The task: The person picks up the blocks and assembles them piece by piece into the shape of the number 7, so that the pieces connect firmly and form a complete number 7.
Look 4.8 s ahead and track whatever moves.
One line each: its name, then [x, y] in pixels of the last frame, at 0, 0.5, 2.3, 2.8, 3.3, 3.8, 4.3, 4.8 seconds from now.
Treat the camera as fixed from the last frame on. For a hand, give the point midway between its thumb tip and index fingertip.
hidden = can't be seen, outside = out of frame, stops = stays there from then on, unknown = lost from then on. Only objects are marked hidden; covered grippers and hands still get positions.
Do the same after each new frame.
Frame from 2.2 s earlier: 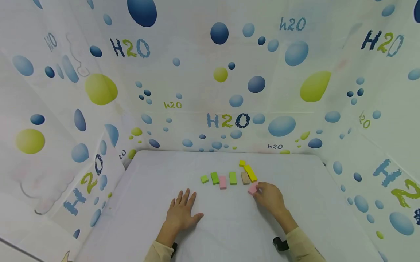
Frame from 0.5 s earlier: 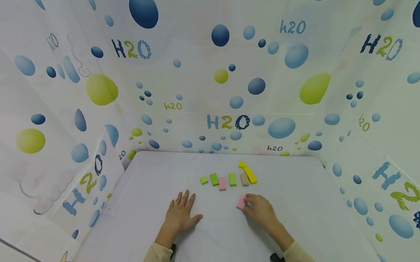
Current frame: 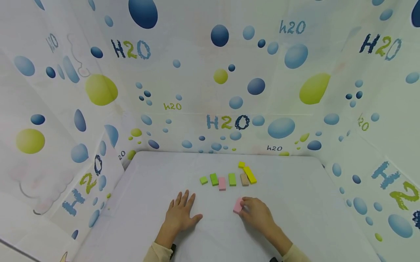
pink rectangular block: [238, 206] [236, 209] [230, 221] stops
right hand: [235, 209] [233, 213] [227, 224] [226, 225] [225, 221] [230, 204] [232, 194] [235, 189]

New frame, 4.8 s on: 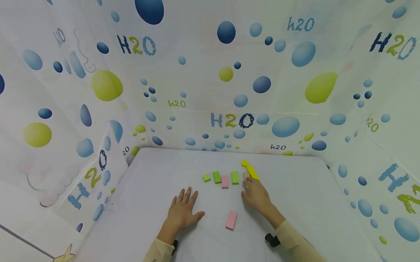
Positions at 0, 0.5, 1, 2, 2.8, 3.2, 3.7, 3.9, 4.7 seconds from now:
natural wood block: [247, 177] [247, 177] [246, 177] [246, 178] [246, 181] [246, 182] [245, 184] stops
right hand: [237, 187] [240, 181] [240, 179] [240, 180] [238, 183] [238, 184] [237, 185] stops

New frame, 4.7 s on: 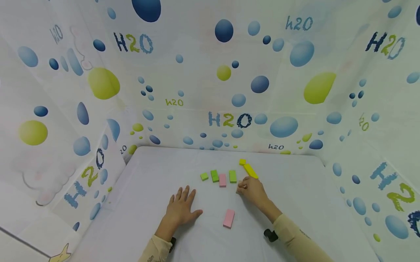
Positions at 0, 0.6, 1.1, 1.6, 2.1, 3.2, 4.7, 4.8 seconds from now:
natural wood block: [240, 186] [238, 189] [238, 190] [237, 192] [236, 195] [234, 199] [232, 204] [232, 204]
right hand: [232, 188] [231, 190] [231, 192] [230, 193] [229, 196] [227, 201] [225, 207] [225, 207]

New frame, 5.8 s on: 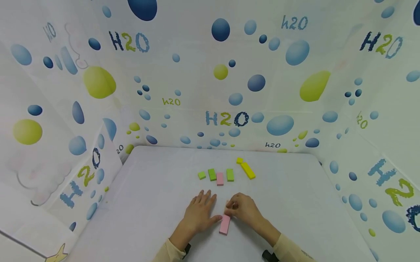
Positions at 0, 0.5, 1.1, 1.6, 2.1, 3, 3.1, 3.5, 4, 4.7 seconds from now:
light green rectangular block: [230, 175] [230, 175] [230, 175] [230, 175] [230, 175] [229, 174] [229, 174] [230, 176] [231, 180] [231, 187]
left hand: [213, 206] [217, 209] [222, 214] [227, 219] [224, 219] [220, 220] stops
right hand: [221, 210] [223, 205] [226, 189] [227, 179] [226, 175] [224, 173] [224, 174] [224, 175] [225, 179] [224, 185]

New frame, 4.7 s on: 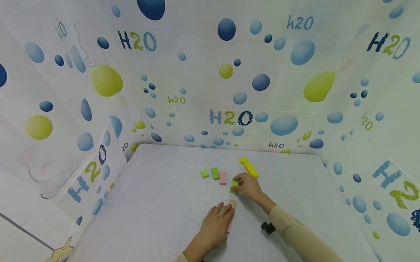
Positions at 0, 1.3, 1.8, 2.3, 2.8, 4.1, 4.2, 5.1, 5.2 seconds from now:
light green rectangular block: [234, 186] [235, 192] [234, 193] [234, 193] [234, 194] [233, 197] stops
right hand: [227, 184] [228, 191] [228, 192] [228, 192] [227, 193] [228, 193] [228, 193] [240, 173] [241, 172]

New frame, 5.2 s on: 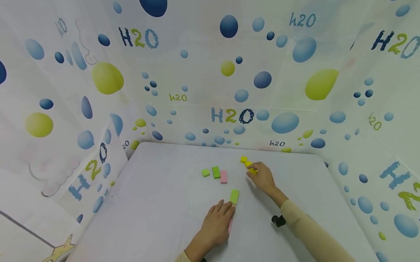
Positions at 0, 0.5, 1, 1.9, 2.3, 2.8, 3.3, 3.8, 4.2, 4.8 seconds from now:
long yellow block: [251, 168] [251, 167] [250, 169] [250, 170] [249, 171] [248, 173] [246, 174] [242, 176] [241, 177] [238, 179]
right hand: [242, 171] [246, 170] [247, 169] [245, 168] [245, 168] [243, 171] [241, 172] [238, 174] [236, 175] [234, 176]

